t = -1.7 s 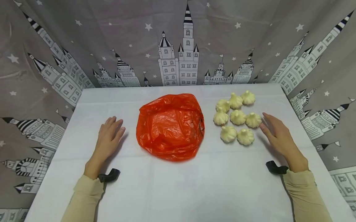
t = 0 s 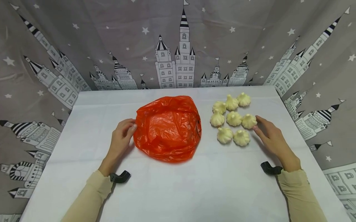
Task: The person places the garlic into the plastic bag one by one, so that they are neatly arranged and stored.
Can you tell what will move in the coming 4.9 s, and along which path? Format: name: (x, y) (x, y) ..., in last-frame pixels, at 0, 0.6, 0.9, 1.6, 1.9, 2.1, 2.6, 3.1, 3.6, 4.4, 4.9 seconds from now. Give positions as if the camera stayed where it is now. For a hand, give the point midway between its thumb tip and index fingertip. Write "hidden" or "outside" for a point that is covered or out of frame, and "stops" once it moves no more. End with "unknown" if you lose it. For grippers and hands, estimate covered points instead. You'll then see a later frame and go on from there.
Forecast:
white garlic bulb: (249, 121) (249, 121) (249, 121) (249, 122) (250, 123) (250, 123) (250, 122) (252, 121) (252, 116) (240, 111) (227, 108)
right hand: (248, 122) (246, 120) (243, 121) (243, 123) (244, 124) (245, 124) (245, 122) (247, 122) (247, 117) (235, 113) (223, 111)

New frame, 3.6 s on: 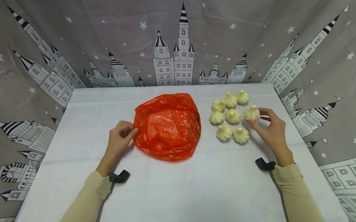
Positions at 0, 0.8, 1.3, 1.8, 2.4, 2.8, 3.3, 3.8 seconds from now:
white garlic bulb: (252, 113) (240, 109) (228, 106) (217, 106) (206, 108) (191, 111) (170, 115) (158, 123)
right hand: (247, 115) (235, 111) (223, 109) (213, 108) (200, 110) (186, 112) (166, 115) (153, 124)

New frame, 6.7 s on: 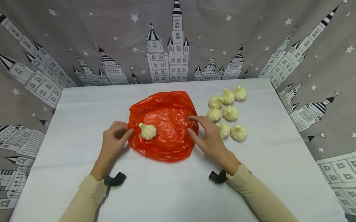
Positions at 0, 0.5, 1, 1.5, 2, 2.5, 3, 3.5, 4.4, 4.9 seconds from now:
white garlic bulb: (239, 133) (239, 133) (239, 133) (239, 133) (238, 132) (242, 126) (244, 121) (238, 118) (216, 111) (198, 109)
right hand: (182, 124) (210, 120) (231, 117) (232, 125) (230, 132) (234, 127) (235, 121) (230, 118) (209, 111) (191, 110)

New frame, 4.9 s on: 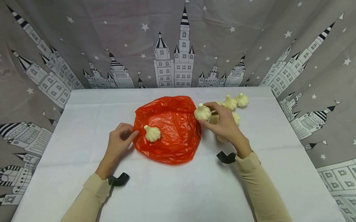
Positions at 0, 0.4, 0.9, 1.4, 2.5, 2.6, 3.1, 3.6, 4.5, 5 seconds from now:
white garlic bulb: (202, 113) (189, 112) (175, 110) (168, 107) (157, 110) (156, 111) (153, 118) stops
right hand: (195, 113) (181, 113) (168, 110) (161, 108) (150, 110) (149, 112) (146, 118) (146, 120) (154, 115) (159, 117)

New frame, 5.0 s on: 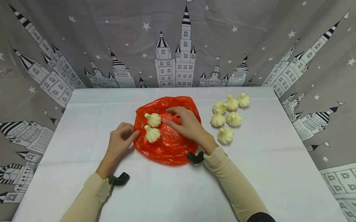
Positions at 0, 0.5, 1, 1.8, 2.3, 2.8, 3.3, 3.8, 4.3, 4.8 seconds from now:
white garlic bulb: (225, 136) (225, 136) (225, 136) (225, 136) (225, 136) (226, 134) (225, 134) (225, 133) (222, 127) (212, 117)
right hand: (160, 117) (171, 116) (186, 118) (206, 121) (216, 126) (217, 134) (216, 135) (216, 134) (214, 129) (204, 119)

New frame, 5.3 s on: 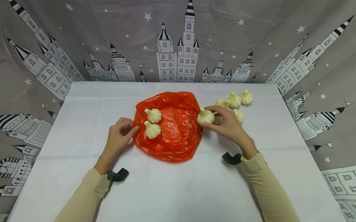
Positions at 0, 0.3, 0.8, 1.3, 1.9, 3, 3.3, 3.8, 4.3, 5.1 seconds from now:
white garlic bulb: (206, 117) (194, 114) (179, 110) (172, 121) (167, 133) (168, 136) stops
right hand: (196, 117) (185, 115) (170, 110) (162, 122) (158, 136) (158, 134) (162, 128) (175, 120) (195, 114) (220, 108)

